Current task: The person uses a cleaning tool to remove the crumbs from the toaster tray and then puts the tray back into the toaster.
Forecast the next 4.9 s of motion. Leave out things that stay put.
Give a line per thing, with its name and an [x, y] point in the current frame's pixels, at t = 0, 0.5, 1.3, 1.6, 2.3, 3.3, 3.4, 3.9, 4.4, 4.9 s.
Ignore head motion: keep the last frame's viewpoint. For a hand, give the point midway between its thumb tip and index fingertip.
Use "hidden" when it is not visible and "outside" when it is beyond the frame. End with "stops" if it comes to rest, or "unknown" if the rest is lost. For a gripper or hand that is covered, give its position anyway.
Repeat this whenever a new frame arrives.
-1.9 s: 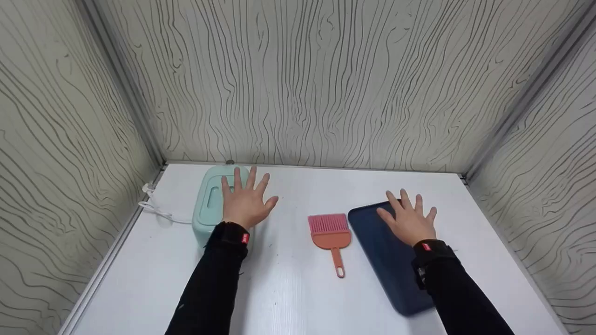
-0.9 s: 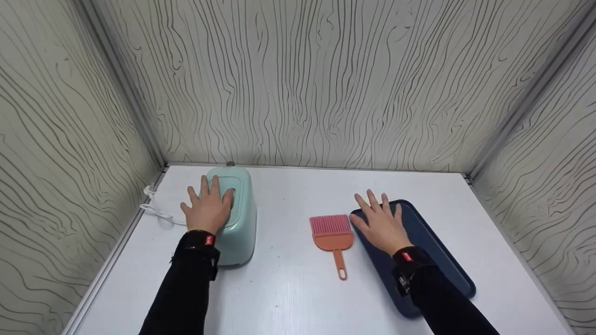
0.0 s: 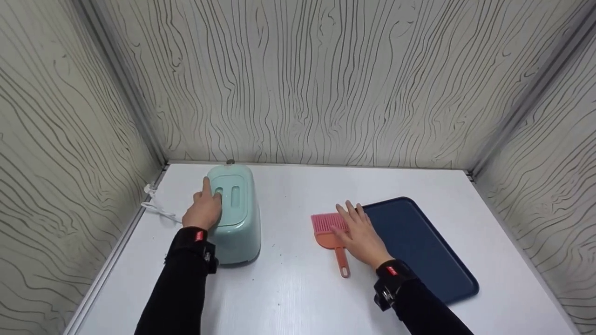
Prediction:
mint green toaster: [232, 213] [237, 213] [245, 210] [247, 209] stops
left hand: [218, 194] [221, 196] [229, 202] [230, 202] [233, 202] [235, 204] [235, 204] [237, 207] [235, 196] [235, 196]
right hand: [342, 225] [327, 232] [316, 245] [312, 251] [293, 255] [289, 249] stops

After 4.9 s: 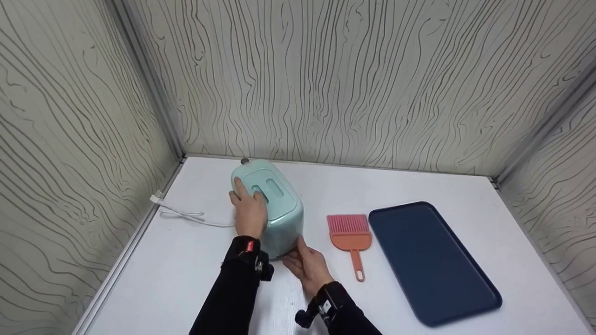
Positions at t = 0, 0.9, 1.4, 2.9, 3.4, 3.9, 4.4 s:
right hand: [302, 251] [303, 251] [302, 251] [302, 258] [308, 261] [310, 265] [313, 268]

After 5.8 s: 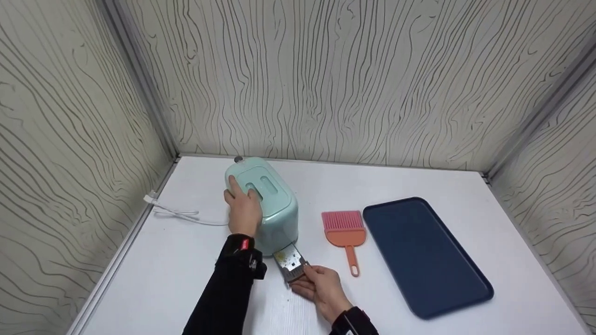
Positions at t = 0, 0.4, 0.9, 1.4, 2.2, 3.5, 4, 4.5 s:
metal crumb tray: [291, 262] [292, 265] [294, 267] [297, 271] [302, 274] [322, 274] [335, 263] [341, 253]
right hand: [311, 275] [313, 279] [317, 284] [322, 290] [329, 300] [350, 303] [362, 293] [369, 284]

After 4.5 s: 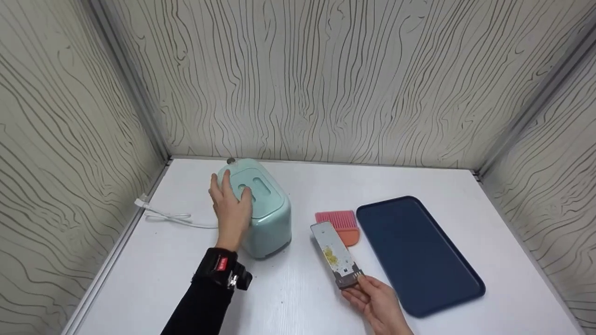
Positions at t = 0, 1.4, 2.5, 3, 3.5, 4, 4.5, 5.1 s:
metal crumb tray: [335, 253] [339, 242] [338, 238] [335, 239] [337, 238] [338, 240] [339, 240] [340, 245]
left hand: [245, 187] [347, 281] [347, 279] [342, 276] [338, 273] [336, 274] [332, 272] [325, 268]
right hand: [363, 283] [365, 275] [361, 273] [355, 273] [352, 274] [353, 276] [347, 278] [337, 284]

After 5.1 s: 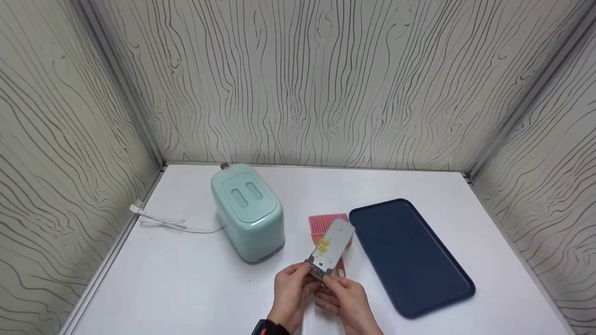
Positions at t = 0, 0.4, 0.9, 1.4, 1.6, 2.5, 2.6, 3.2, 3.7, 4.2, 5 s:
metal crumb tray: [332, 248] [331, 250] [327, 249] [317, 247] [313, 245] [308, 246] stops
orange brush with pink bristles: [332, 236] [332, 236] [332, 236] [332, 236] [332, 236] [332, 236] [332, 236] [332, 239] [338, 239] [348, 240] [412, 242]
left hand: [318, 271] [315, 269] [310, 268] [301, 264] [296, 263] [291, 263] stops
right hand: [329, 286] [321, 287] [318, 287] [339, 281] [350, 279] [349, 282] [347, 280] [354, 278] [366, 267] [387, 246] [436, 229]

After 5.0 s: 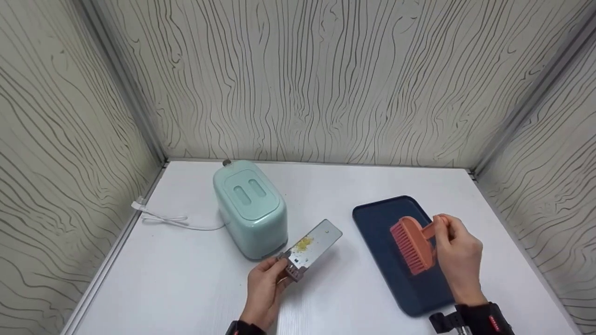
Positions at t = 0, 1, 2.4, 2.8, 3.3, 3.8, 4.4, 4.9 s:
metal crumb tray: [312, 248] [311, 250] [312, 249] [311, 249] [309, 247] [309, 248] [311, 256] [318, 262]
orange brush with pink bristles: [419, 242] [425, 254] [376, 262] [347, 264] [346, 261] [365, 254] [374, 250] [378, 243]
dark blue rectangular tray: [414, 254] [413, 254] [387, 258] [355, 259] [349, 260] stops
right hand: [442, 228] [446, 245] [403, 252] [373, 258] [373, 255] [394, 250] [402, 247] [406, 240]

